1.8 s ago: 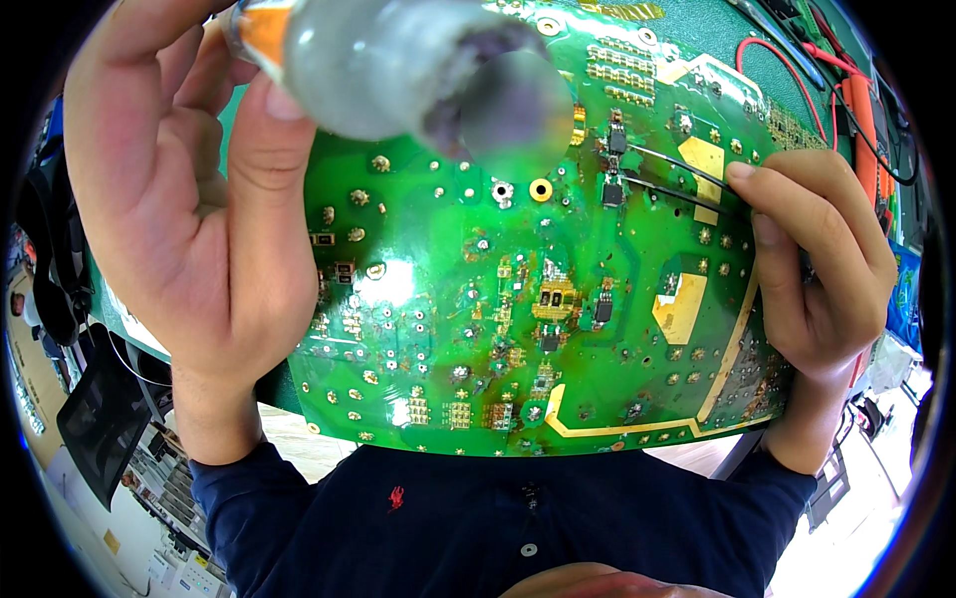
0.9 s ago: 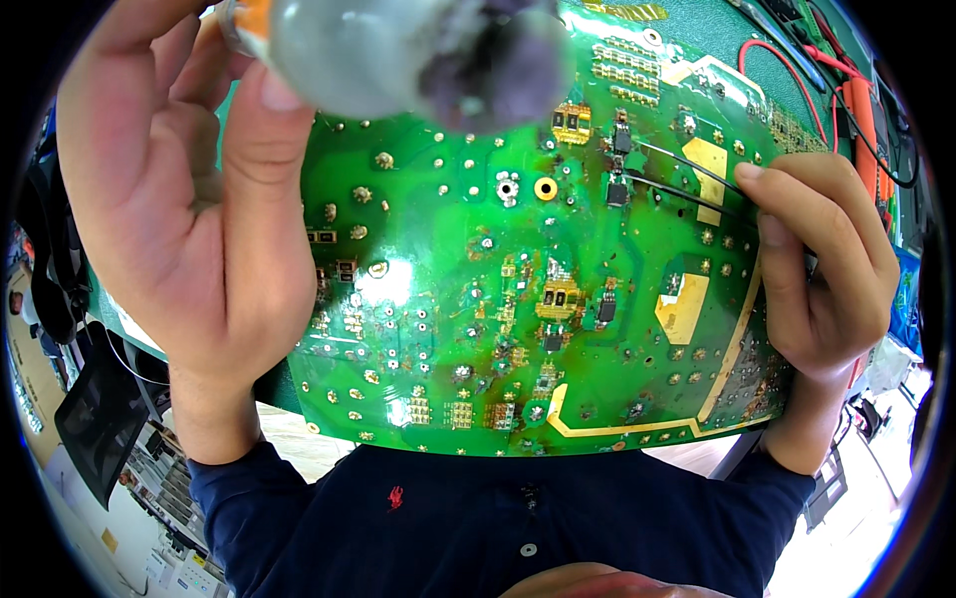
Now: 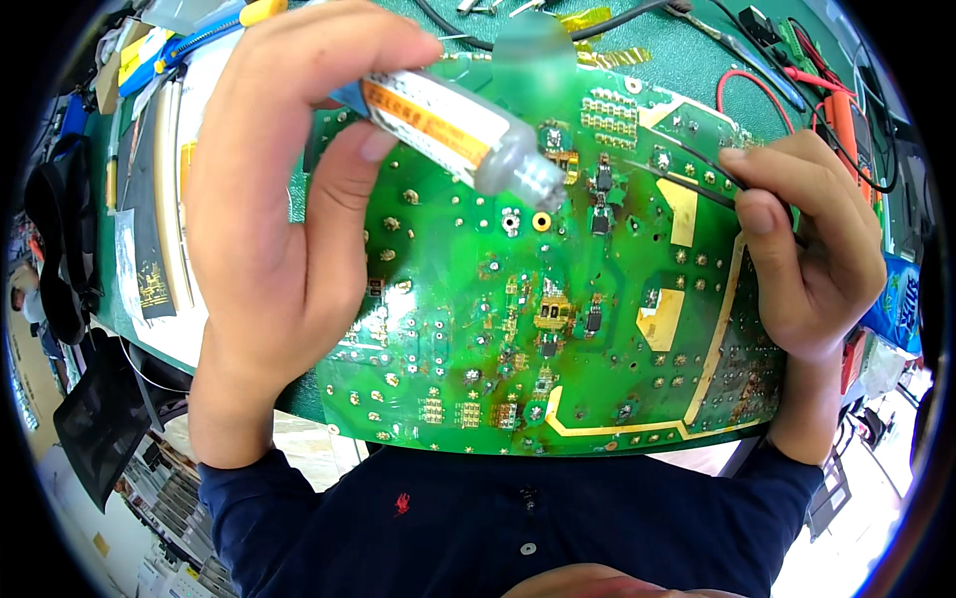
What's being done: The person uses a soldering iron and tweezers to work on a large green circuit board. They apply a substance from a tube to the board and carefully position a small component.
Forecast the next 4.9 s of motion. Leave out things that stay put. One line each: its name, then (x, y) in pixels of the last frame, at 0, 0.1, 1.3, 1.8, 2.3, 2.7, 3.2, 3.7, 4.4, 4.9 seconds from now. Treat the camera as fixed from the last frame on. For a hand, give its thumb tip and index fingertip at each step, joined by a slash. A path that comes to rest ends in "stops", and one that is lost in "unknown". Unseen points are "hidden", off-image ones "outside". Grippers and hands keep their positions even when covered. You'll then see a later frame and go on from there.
solder paste syringe tube with orange and blue label: (430, 120) (452, 137) (482, 147) (479, 147) (411, 104) stops
black tweezers: (723, 184) (734, 208) (702, 236) (702, 234) (703, 211) stops
left hand: (370, 114)/(398, 42) (390, 121)/(430, 57) (424, 129)/(468, 71) (422, 129)/(467, 73) (366, 112)/(383, 26) stops
right hand: (743, 198)/(739, 157) (735, 225)/(737, 167) (702, 271)/(719, 194) (706, 266)/(721, 193) (727, 209)/(727, 180) (726, 204)/(729, 178) unknown

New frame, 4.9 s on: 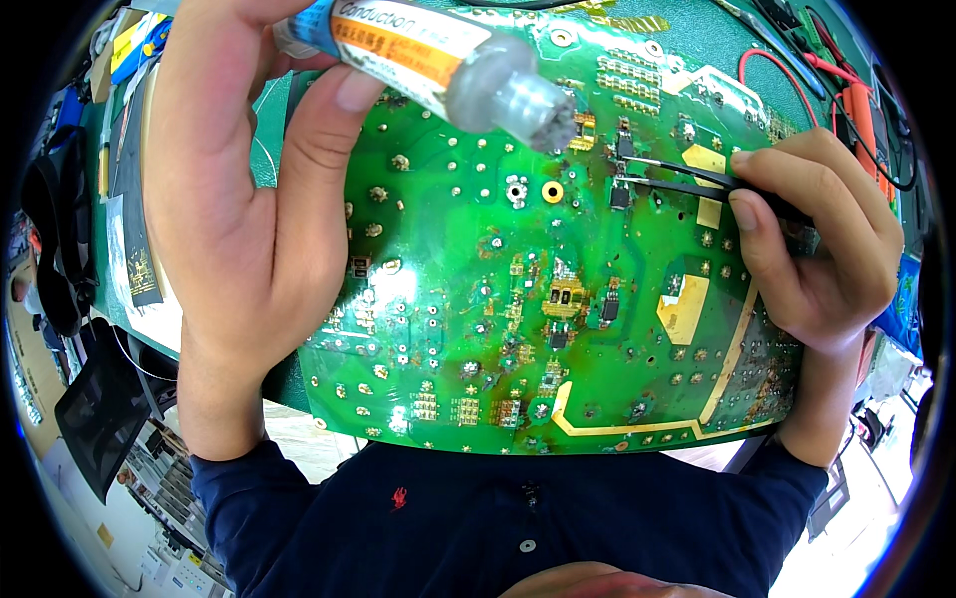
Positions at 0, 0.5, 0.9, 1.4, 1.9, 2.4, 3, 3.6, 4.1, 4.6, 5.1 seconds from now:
solder paste syringe tube with orange and blue label: (406, 55) (421, 59) (432, 62) (485, 116) (483, 110) (483, 113) (479, 115) (463, 84) (238, 52) (434, 192) (781, 395)
black tweezers: (727, 187) (730, 185) (754, 183) (738, 217) (741, 210) (738, 213) (735, 214) (764, 207) (857, 160) hidden hidden
right hand: (753, 185)/(757, 160) (757, 188)/(759, 156) (775, 183)/(778, 153) (755, 222)/(775, 176) (756, 217)/(782, 176) (753, 219)/(778, 180) (752, 223)/(780, 179) (776, 212)/(791, 169) (860, 165)/(832, 114) unknown

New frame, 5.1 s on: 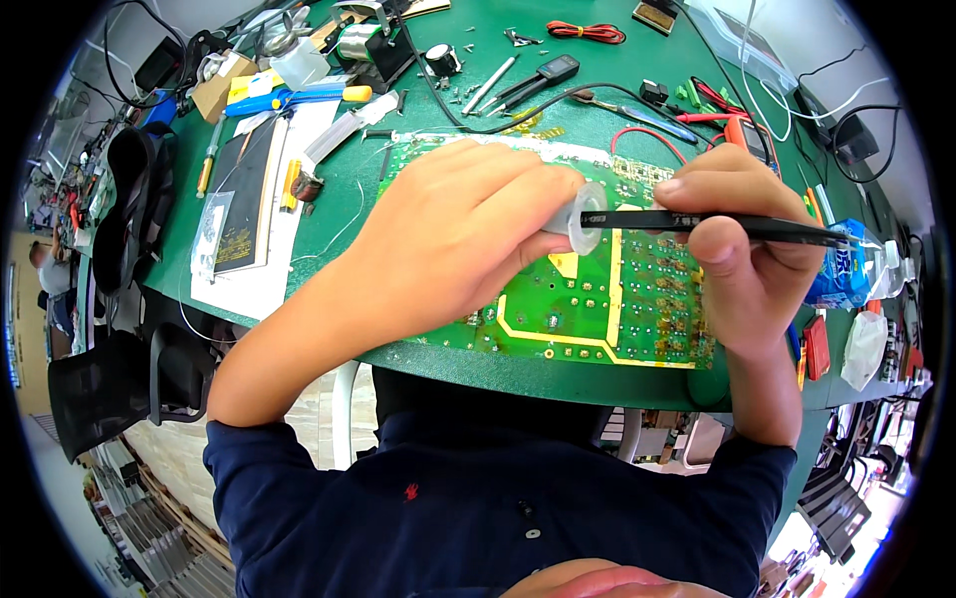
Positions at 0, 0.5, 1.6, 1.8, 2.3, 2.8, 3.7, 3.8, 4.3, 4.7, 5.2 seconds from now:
solder paste syringe tube with orange and blue label: (565, 218) (597, 224) (410, 135) (408, 135) (427, 151) (441, 178) (443, 181) (443, 180) (409, 144) stops
black tweezers: (710, 223) (716, 203) (596, 165) (614, 161) (596, 166) (565, 187) (560, 190) (563, 188) (603, 179) (585, 203) (581, 205)
left hand: (547, 244)/(573, 189) (573, 257)/(597, 193) (375, 141)/(371, 112) (366, 131)/(380, 107) (410, 171)/(389, 142) (427, 206)/(408, 162) (427, 209)/(411, 166) (428, 207)/(412, 164) (389, 177)/(383, 126) (367, 179)/(368, 131) (365, 177)/(366, 130)
right hand: (703, 254)/(666, 186) (669, 207)/(644, 192) (587, 172)/(579, 150) (602, 172)/(598, 142) (602, 177)/(587, 147) (580, 199)/(558, 161) (572, 206)/(553, 167) (577, 204)/(555, 164) (617, 189)/(596, 158) (612, 202)/(594, 178) (605, 204)/(589, 181)

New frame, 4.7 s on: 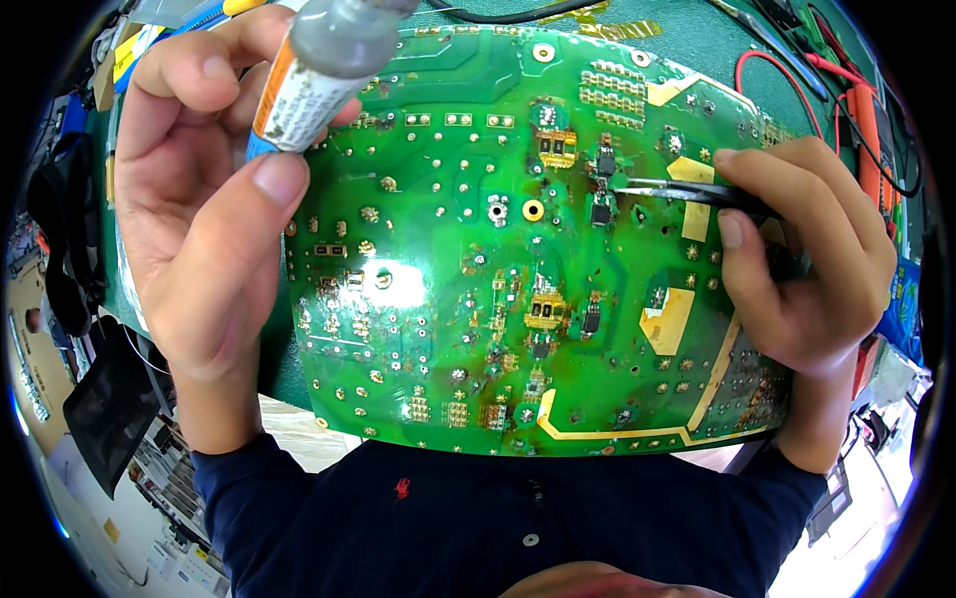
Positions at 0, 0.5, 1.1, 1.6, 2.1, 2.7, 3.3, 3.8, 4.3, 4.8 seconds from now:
solder paste syringe tube with orange and blue label: (303, 93) (310, 82) (311, 85) (312, 85) (317, 79) stops
black tweezers: (708, 194) (701, 196) (698, 197) (699, 197) (701, 194) (700, 194) (707, 194) (711, 194) (711, 194) (710, 223)
left hand: (237, 194)/(210, 88) (233, 190)/(213, 82) (233, 188)/(216, 78) (234, 189)/(212, 82) (231, 186)/(218, 73) (233, 190)/(222, 69) (234, 187)/(224, 66) unknown
right hand: (752, 205)/(740, 159) (741, 205)/(730, 162) (737, 205)/(726, 162) (736, 204)/(725, 164) (740, 202)/(729, 159) (741, 202)/(727, 161) (748, 201)/(736, 159) (754, 203)/(741, 162) (751, 205)/(742, 163) (742, 223)/(737, 182)

